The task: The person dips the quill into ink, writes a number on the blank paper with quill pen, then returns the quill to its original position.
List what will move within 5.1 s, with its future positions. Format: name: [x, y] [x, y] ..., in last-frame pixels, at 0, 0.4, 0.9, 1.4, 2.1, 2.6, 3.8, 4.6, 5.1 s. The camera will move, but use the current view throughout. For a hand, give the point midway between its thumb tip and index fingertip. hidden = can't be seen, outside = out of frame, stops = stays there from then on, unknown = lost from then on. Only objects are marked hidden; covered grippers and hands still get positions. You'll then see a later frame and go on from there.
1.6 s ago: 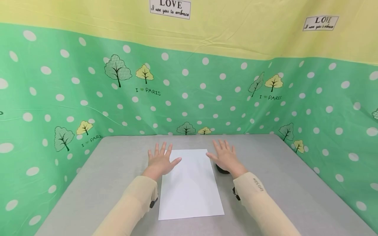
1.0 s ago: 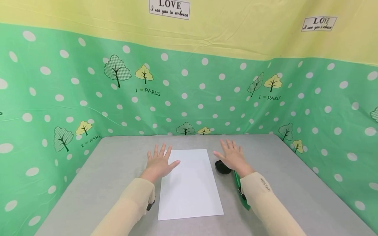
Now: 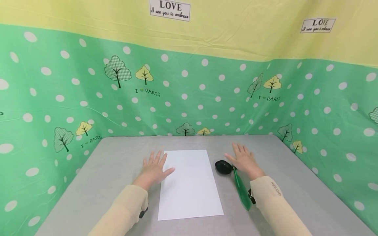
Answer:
green feather quill pen: [240, 187] [240, 187] [240, 187] [240, 187] [240, 187] [240, 187] [240, 187] [240, 182] [238, 179]
left hand: [167, 162] [165, 165] [166, 173] unknown
right hand: [228, 149] [232, 152] [233, 158] [235, 166] [234, 173] [232, 178] [234, 180] [231, 169] [229, 170]

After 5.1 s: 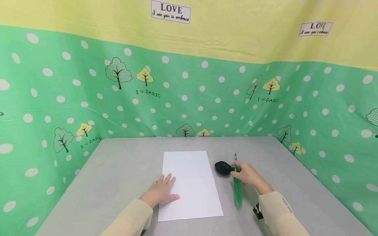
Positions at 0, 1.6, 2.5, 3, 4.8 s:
green feather quill pen: [237, 180] [240, 153] [244, 153] [245, 158] [245, 153]
right hand: [229, 171] [234, 160] [234, 157] [234, 162] [235, 159]

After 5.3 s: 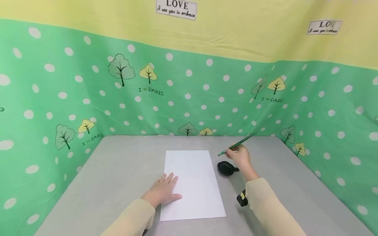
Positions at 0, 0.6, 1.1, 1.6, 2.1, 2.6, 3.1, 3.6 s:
green feather quill pen: [234, 146] [224, 141] [219, 141] [214, 141] [208, 141] [205, 143] [202, 145] [202, 147]
right hand: [227, 150] [215, 147] [210, 147] [204, 147] [200, 148] [197, 149] [195, 152] [195, 153]

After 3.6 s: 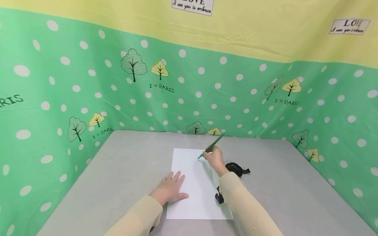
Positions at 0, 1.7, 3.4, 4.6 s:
green feather quill pen: [211, 147] [210, 150] [209, 153] [208, 156]
right hand: [203, 153] [202, 155] [201, 159] [201, 162]

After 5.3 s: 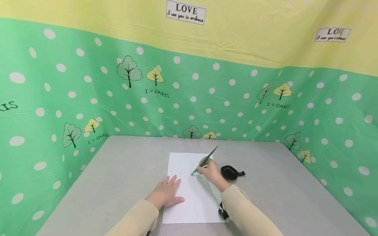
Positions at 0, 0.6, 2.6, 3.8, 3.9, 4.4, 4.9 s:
green feather quill pen: [204, 161] [205, 163] [207, 170] [212, 173] [213, 173] [215, 174] [219, 174]
right hand: [197, 168] [197, 171] [198, 178] [203, 183] [204, 183] [207, 183] [211, 183]

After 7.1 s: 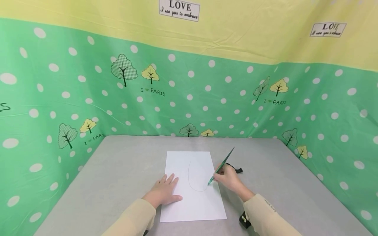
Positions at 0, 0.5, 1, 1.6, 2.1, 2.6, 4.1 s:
green feather quill pen: [221, 167] [221, 165] [221, 163] [220, 161] [219, 160] [219, 158] [215, 156]
right hand: [214, 175] [214, 174] [214, 172] [214, 169] [213, 167] [212, 166] [208, 163]

